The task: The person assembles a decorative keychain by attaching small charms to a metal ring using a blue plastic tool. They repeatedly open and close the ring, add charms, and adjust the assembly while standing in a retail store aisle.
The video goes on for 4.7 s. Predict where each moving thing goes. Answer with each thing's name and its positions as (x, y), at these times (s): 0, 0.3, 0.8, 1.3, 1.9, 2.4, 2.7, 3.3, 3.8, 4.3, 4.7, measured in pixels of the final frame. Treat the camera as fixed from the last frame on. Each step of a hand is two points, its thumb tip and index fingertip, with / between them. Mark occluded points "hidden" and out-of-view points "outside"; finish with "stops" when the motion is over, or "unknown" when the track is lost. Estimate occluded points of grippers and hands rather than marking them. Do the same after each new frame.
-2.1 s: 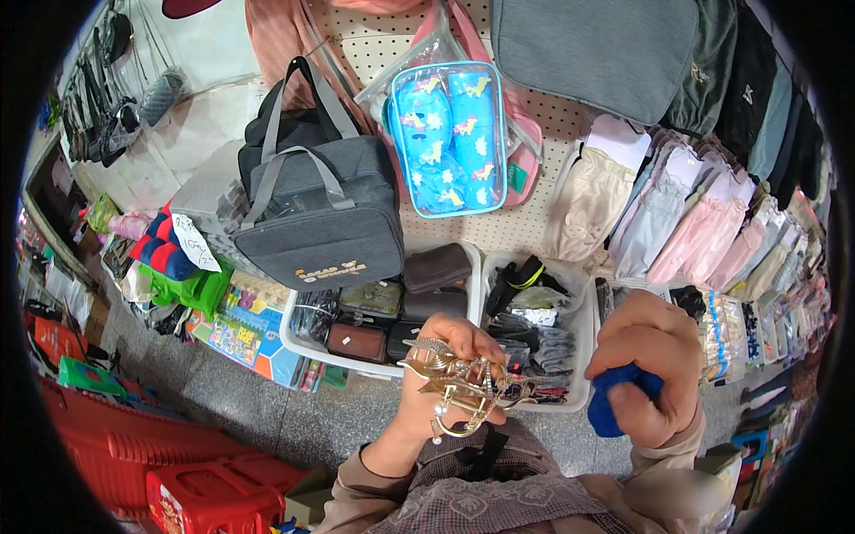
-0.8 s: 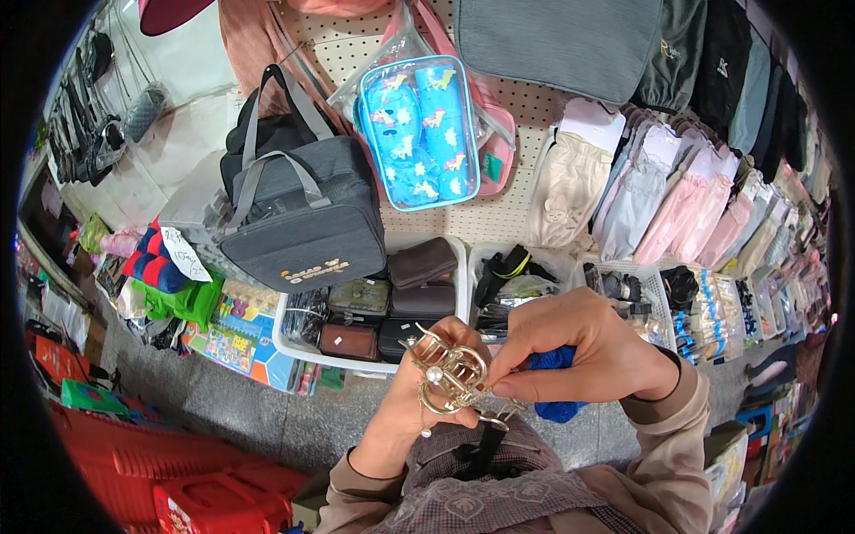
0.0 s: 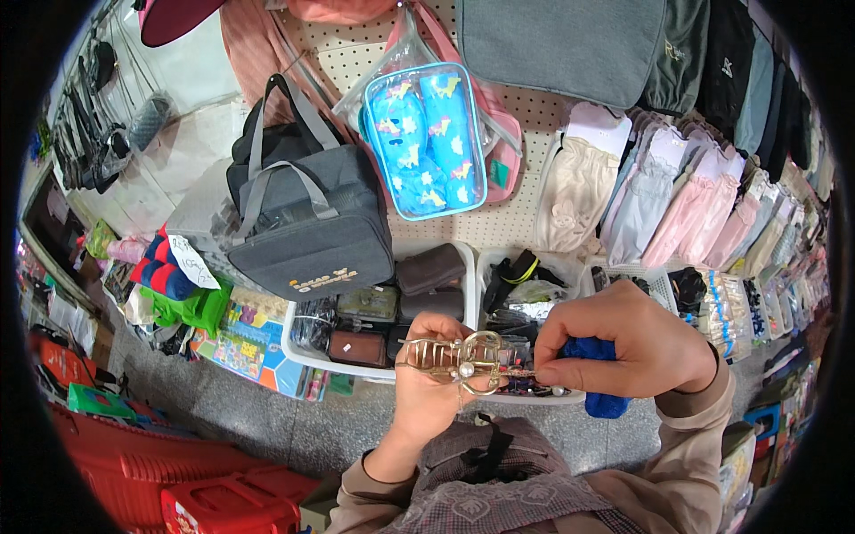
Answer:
gold metal claw clip with pearl charms: (465, 360) (462, 353) (449, 361) (443, 383) (404, 408) (280, 420) (245, 403) (203, 312) (188, 272) (188, 275) (166, 274)
blue cloth: (597, 374) (594, 384) (575, 410) (559, 405) (494, 415) (371, 446) (301, 407) (236, 304) (197, 294) (150, 326) (115, 301)
left hand: (504, 384)/(454, 333) (501, 370)/(447, 328) (477, 360)/(413, 328) (473, 375)/(408, 360) (424, 388)/(374, 401) (307, 422)/(255, 398) (276, 392)/(223, 387) (216, 311)/(189, 307) (194, 270)/(184, 261) (191, 290)/(191, 261) (168, 282)/(171, 258)
right hand: (545, 384)/(552, 368) (545, 402)/(544, 386) (532, 427)/(537, 408) (510, 404)/(515, 386) (455, 410)/(469, 398) (335, 444)/(331, 431) (282, 420)/(270, 397) (221, 310)/(218, 296) (195, 301)/(184, 286) (135, 347)/(131, 338) (129, 341)/(123, 331)

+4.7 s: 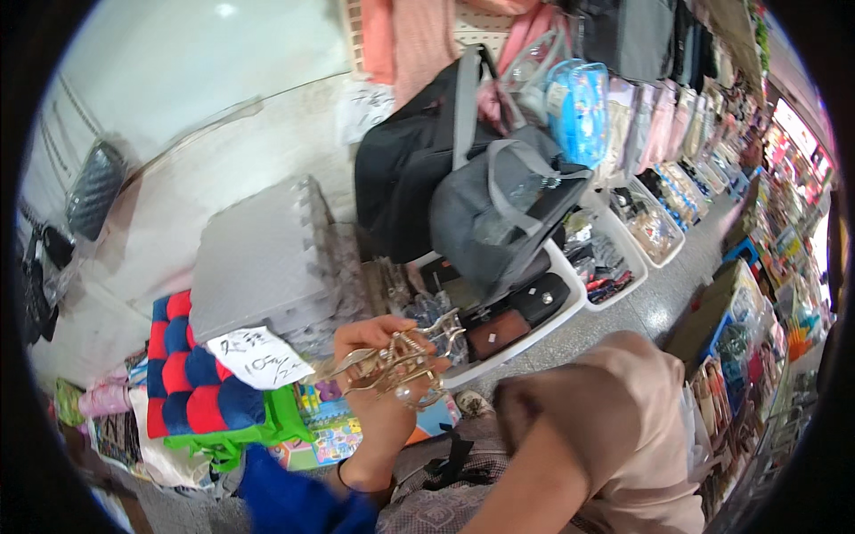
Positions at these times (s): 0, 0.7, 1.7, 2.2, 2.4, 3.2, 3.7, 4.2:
gold metal claw clip with pearl charms: (398, 363) (436, 370) (546, 369) (569, 396) (578, 426) (581, 430) (571, 423) (569, 422)
left hand: (435, 365)/(376, 336) (472, 397)/(430, 334) (514, 435)/(530, 390) (521, 429)/(521, 419) (546, 446)/(523, 432) (550, 460)/(569, 446) (546, 449)/(560, 433) (533, 449)/(538, 432)
right hand: (414, 519)/(381, 522) (512, 433)/(497, 407) (567, 404)/(585, 355) (584, 426)/(610, 384) (593, 456)/(618, 407) (584, 459)/(604, 407) (583, 449)/(596, 404) (584, 444)/(601, 398)

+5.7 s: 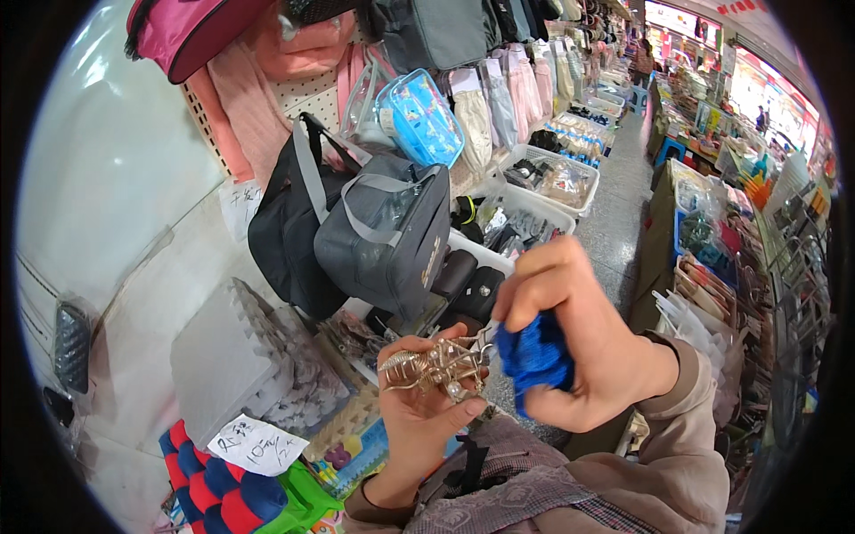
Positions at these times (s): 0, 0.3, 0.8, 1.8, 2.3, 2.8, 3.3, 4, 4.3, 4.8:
gold metal claw clip with pearl charms: (438, 368) (426, 383) (424, 386) (548, 294) (614, 236) (586, 207) (520, 205) (508, 220) (528, 208) (561, 191)
blue cloth: (534, 358) (486, 389) (493, 407) (634, 282) (661, 230) (643, 215) (606, 175) (586, 177) (564, 202) (591, 194)
left hand: (484, 404)/(418, 337) (486, 416)/(418, 350) (478, 416)/(414, 352) (569, 313)/(538, 278) (623, 276)/(597, 226) (602, 246)/(561, 203) (548, 235)/(501, 203) (528, 237)/(504, 211) (534, 238)/(524, 216) (558, 232)/(563, 226)
right hand: (527, 380)/(512, 319) (490, 384)/(468, 357) (486, 380)/(461, 354) (615, 269)/(600, 255) (643, 221)/(634, 207) (632, 210)/(620, 192) (568, 221)/(559, 198) (545, 221)/(538, 201) (555, 207)/(546, 182) (586, 201)/(577, 174)

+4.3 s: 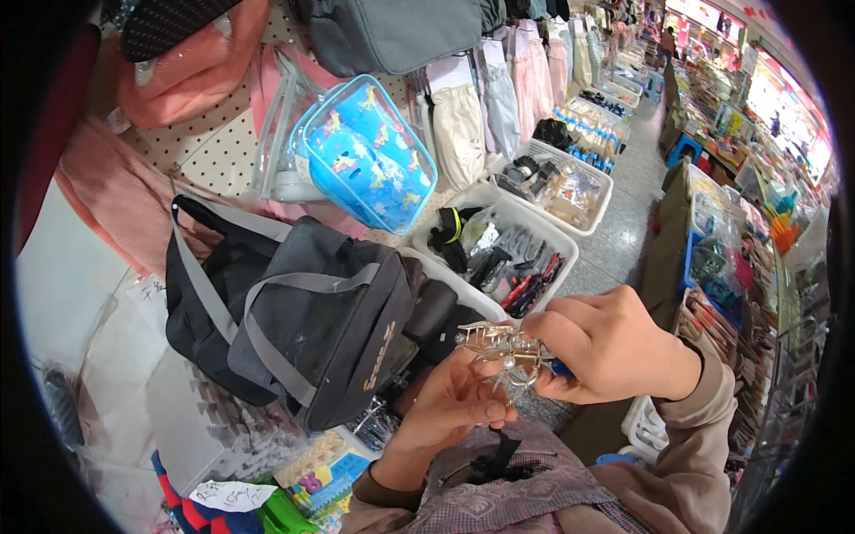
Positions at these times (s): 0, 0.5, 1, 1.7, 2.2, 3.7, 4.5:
gold metal claw clip with pearl charms: (505, 351) (564, 314) (661, 259) (648, 237) (630, 208) (640, 115) (656, 101)
blue cloth: (560, 367) (608, 330) (693, 278) (680, 246) (662, 208) (662, 110) (671, 99)
left hand: (502, 405)/(504, 334) (542, 386)/(554, 371) (644, 309)/(643, 300) (606, 204)/(606, 204) (582, 182)/(581, 181) (642, 131)/(633, 113) (646, 114)/(647, 94)
right hand: (545, 364)/(541, 332) (598, 331)/(596, 296) (680, 282)/(686, 251) (662, 262)/(658, 227) (651, 225)/(640, 196) (659, 113)/(657, 108) (673, 107)/(670, 100)

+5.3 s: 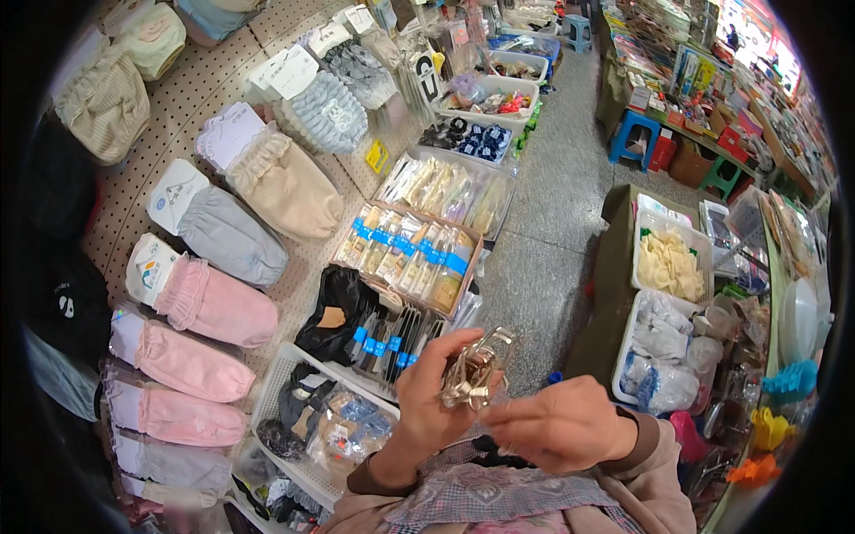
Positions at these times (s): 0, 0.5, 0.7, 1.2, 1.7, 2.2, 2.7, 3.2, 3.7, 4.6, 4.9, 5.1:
gold metal claw clip with pearl charms: (474, 370) (421, 240) (419, 219) (473, 171) (553, 83) (493, 56) (504, 54) (468, 66) (460, 115) (433, 460) (422, 501) (407, 525)
blue cloth: (554, 379) (514, 291) (511, 235) (524, 173) (585, 93) (537, 85) (529, 61) (523, 43) (511, 77) (459, 394) (422, 442) (381, 480)
left hand: (499, 375)/(470, 337) (456, 232)/(440, 217) (456, 215)/(445, 196) (495, 165)/(464, 159) (574, 79)/(541, 81) (498, 49)/(490, 54) (507, 49)/(500, 54) (448, 67)/(457, 59) (486, 104)/(422, 116) (451, 438)/(417, 476) (442, 480)/(413, 511) (428, 510)/(401, 523)
right hand: (505, 437)/(496, 428) (520, 302)/(506, 286) (524, 232)/(520, 194) (515, 167)/(516, 149) (574, 97)/(577, 75) (538, 89)/(524, 71) (531, 65)/(518, 48) (507, 31)/(502, 31) (503, 62)/(499, 65) (446, 441)/(440, 441) (412, 485)/(416, 483) (376, 517)/(377, 516)

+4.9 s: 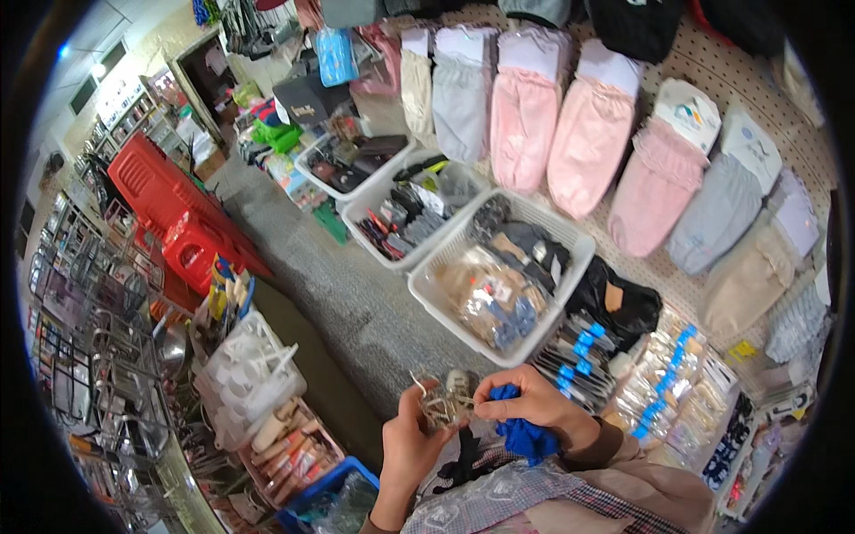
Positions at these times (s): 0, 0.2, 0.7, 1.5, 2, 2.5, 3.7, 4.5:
gold metal claw clip with pearl charms: (445, 405) (414, 376) (352, 302) (338, 240) (298, 210) (307, 171) (237, 115) (231, 119)
blue cloth: (525, 433) (483, 373) (407, 307) (346, 262) (302, 221) (319, 165) (255, 87) (243, 95)
left hand: (461, 423)/(429, 385) (428, 403)/(411, 363) (372, 315)/(357, 298) (336, 255)/(334, 227) (280, 224)/(281, 219) (292, 203)/(295, 198) (227, 123)/(244, 110) (224, 123)/(236, 111)
right hand: (476, 412)/(472, 409) (433, 354)/(432, 350) (370, 287)/(378, 290) (331, 241)/(349, 250) (290, 210)/(312, 214) (304, 169)/(321, 169) (229, 108)/(258, 100) (222, 116)/(247, 111)

